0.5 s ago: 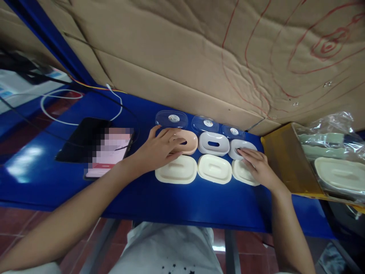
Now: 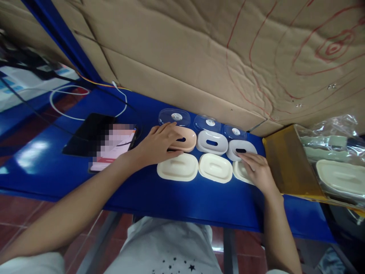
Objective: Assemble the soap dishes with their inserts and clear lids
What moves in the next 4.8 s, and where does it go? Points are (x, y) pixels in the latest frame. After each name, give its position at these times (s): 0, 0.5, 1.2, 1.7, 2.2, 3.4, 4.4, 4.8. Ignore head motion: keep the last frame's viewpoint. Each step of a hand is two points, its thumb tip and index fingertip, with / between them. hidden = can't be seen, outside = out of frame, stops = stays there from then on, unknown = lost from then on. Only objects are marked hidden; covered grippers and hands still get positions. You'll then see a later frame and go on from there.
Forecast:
peach slotted insert: (178, 139) (181, 146) (179, 165) (179, 165) (179, 165) (181, 167) (180, 167) (175, 162)
left hand: (180, 150)/(182, 138) (180, 160)/(179, 147) (170, 172)/(170, 150) (162, 176)/(158, 151) (165, 178)/(160, 152) (177, 180)/(184, 167) (177, 183)/(183, 167) (169, 176)/(174, 159)
right hand: (245, 162)/(237, 154) (243, 161)/(235, 154) (244, 159)/(239, 153) (243, 159)/(239, 154) (240, 160)/(236, 155) (239, 161)/(236, 155) (193, 182)/(182, 175) (184, 138)/(176, 121)

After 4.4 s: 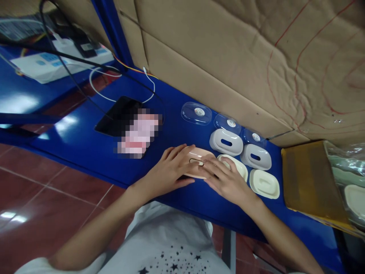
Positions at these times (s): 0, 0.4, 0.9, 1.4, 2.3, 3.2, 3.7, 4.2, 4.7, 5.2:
peach slotted insert: (197, 162) (193, 156) (189, 147) (192, 151) (201, 155) (198, 152) (198, 152) (198, 153) (197, 153) (192, 121)
clear lid with sticker: (196, 113) (196, 113) (196, 138) (193, 149) (203, 154) (200, 151) (200, 151) (199, 152) (199, 152) (193, 119)
left hand: (191, 177)/(200, 163) (184, 169)/(192, 154) (182, 161)/(177, 135) (185, 167)/(182, 137) (190, 169)/(190, 145) (187, 164)/(188, 140) (188, 164)/(189, 141) (187, 164)/(190, 142) (186, 164)/(191, 143) (183, 160)/(188, 143)
right hand: (207, 179)/(198, 171) (203, 135)/(200, 116) (204, 148)/(199, 131) (202, 163)/(194, 149) (207, 172)/(209, 154) (208, 168)/(200, 152) (208, 166)/(198, 152) (207, 166)/(197, 151) (207, 168)/(196, 150) (203, 136)/(197, 117)

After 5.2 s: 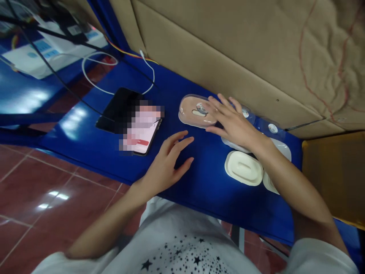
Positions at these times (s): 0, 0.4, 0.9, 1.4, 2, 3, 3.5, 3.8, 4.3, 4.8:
gray slotted insert: (235, 140) (241, 137) (244, 156) (229, 152) (227, 153) (222, 151) (224, 153) (224, 153) (224, 152) (237, 125)
cream soap dish base: (244, 168) (246, 170) (225, 156) (227, 163) (226, 162) hidden hidden hidden hidden hidden
clear lid with sticker: (244, 114) (244, 114) (244, 114) (244, 114) (244, 114) (221, 149) (225, 151) (224, 150) (224, 149) (239, 123)
left hand: (189, 157)/(194, 139) (233, 184)/(243, 177) (211, 162)/(225, 149) (210, 160)/(229, 144) (211, 163)/(221, 148) (211, 163)/(224, 131) (209, 164)/(227, 137) (209, 163)/(227, 137) (210, 160)/(225, 136) (210, 159)/(225, 146)
right hand: (210, 129)/(203, 107) (244, 152)/(246, 130) (246, 174)/(249, 155) (237, 169)/(232, 155) (242, 138)/(242, 119) (226, 167)/(221, 148) (227, 168)/(224, 147) (226, 169)/(223, 149) (227, 167)/(226, 145) (274, 154)/(279, 133)

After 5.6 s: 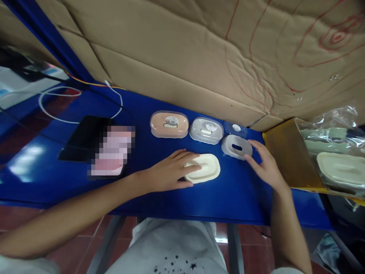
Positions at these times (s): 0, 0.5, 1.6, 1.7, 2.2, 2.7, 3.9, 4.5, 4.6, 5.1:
gray slotted insert: (237, 147) (233, 149) (200, 163) (199, 164) (200, 163) (198, 160) (202, 169) stops
cream soap dish base: (202, 167) (197, 161) hidden hidden hidden hidden hidden hidden hidden hidden
clear lid with sticker: (235, 129) (235, 129) (235, 129) (235, 129) (238, 148) (240, 159) (203, 167) stops
left hand: (191, 184)/(201, 170) (186, 174)/(197, 158) (188, 177)/(199, 159) (189, 180)/(199, 159) (189, 175)/(197, 158) (189, 171)/(196, 151) (192, 181)/(204, 155) (191, 179)/(202, 154) (191, 179)/(201, 154) (190, 183)/(204, 155)
right hand: (243, 160)/(245, 144) (237, 163)/(241, 143) (205, 181)/(197, 164) (206, 181)/(199, 163) (232, 152)/(237, 137) (238, 169)/(240, 148) (206, 186)/(204, 160) (202, 186)/(201, 158) (202, 185)/(201, 158) (204, 188)/(203, 160)

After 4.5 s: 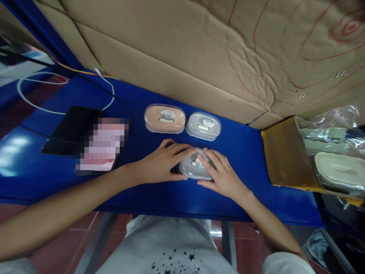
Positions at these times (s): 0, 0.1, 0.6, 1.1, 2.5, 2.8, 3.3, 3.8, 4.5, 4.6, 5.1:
peach slotted insert: (165, 119) (165, 119) (165, 119) (165, 119) (165, 119) (165, 119) (167, 120) (185, 180) (189, 162) (192, 160) (195, 157)
gray slotted insert: (197, 165) (197, 165) (198, 166) (197, 166) (207, 165) (206, 163) (241, 137) (245, 134) stops
clear lid with sticker: (165, 117) (165, 117) (165, 117) (165, 117) (165, 117) (165, 117) (168, 118) (184, 152) (172, 128) stops
clear lid with sticker: (198, 163) (198, 163) (199, 164) (198, 164) (207, 162) (207, 161) (243, 134) (247, 132) stops
left hand: (187, 176)/(198, 150) (187, 176)/(198, 150) (186, 179)/(200, 151) (186, 180)/(201, 151) (195, 178)/(204, 150) (196, 175)/(204, 149) (165, 133)/(166, 113) (181, 165)/(181, 145) (187, 169)/(193, 151) (187, 180)/(195, 159) (191, 171)/(198, 159)
right hand: (198, 182)/(198, 155) (198, 182)/(198, 155) (200, 185)/(199, 157) (198, 184)/(198, 157) (210, 181)/(207, 159) (209, 179)/(204, 159) (240, 152)/(242, 135) (208, 179)/(207, 159) (201, 178)/(195, 168) (203, 175)/(198, 165) (205, 177)/(201, 166)

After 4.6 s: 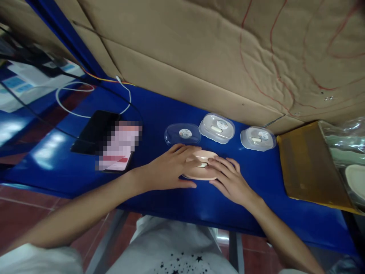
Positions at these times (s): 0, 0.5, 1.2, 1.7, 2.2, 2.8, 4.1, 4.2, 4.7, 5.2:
peach slotted insert: (201, 164) (204, 161) (197, 149) (192, 153) (185, 138) (180, 132) (185, 134) (184, 135) (182, 131) (182, 131)
gray slotted insert: (217, 129) (217, 129) (217, 129) (217, 129) (217, 129) (217, 129) (225, 151) (224, 152) (228, 161) (229, 161)
cream soap dish base: hidden (200, 175) (200, 170) (201, 185) (190, 167) (189, 160) stops
left hand: (195, 185)/(204, 163) (199, 176)/(206, 163) (191, 162)/(194, 151) (187, 163)/(192, 150) (187, 160)/(191, 142) (185, 156)/(189, 138) (192, 135)/(194, 118) (195, 139)/(196, 123) (197, 173)/(210, 151) (207, 171)/(213, 164)
right hand: (211, 180)/(206, 169) (213, 182)/(209, 171) (211, 182)/(205, 178) (213, 197)/(208, 198) (198, 183)/(195, 178) (217, 141)/(214, 122) (222, 145)/(219, 129) (223, 158)/(220, 141) (232, 175)/(224, 161) (234, 176)/(226, 162)

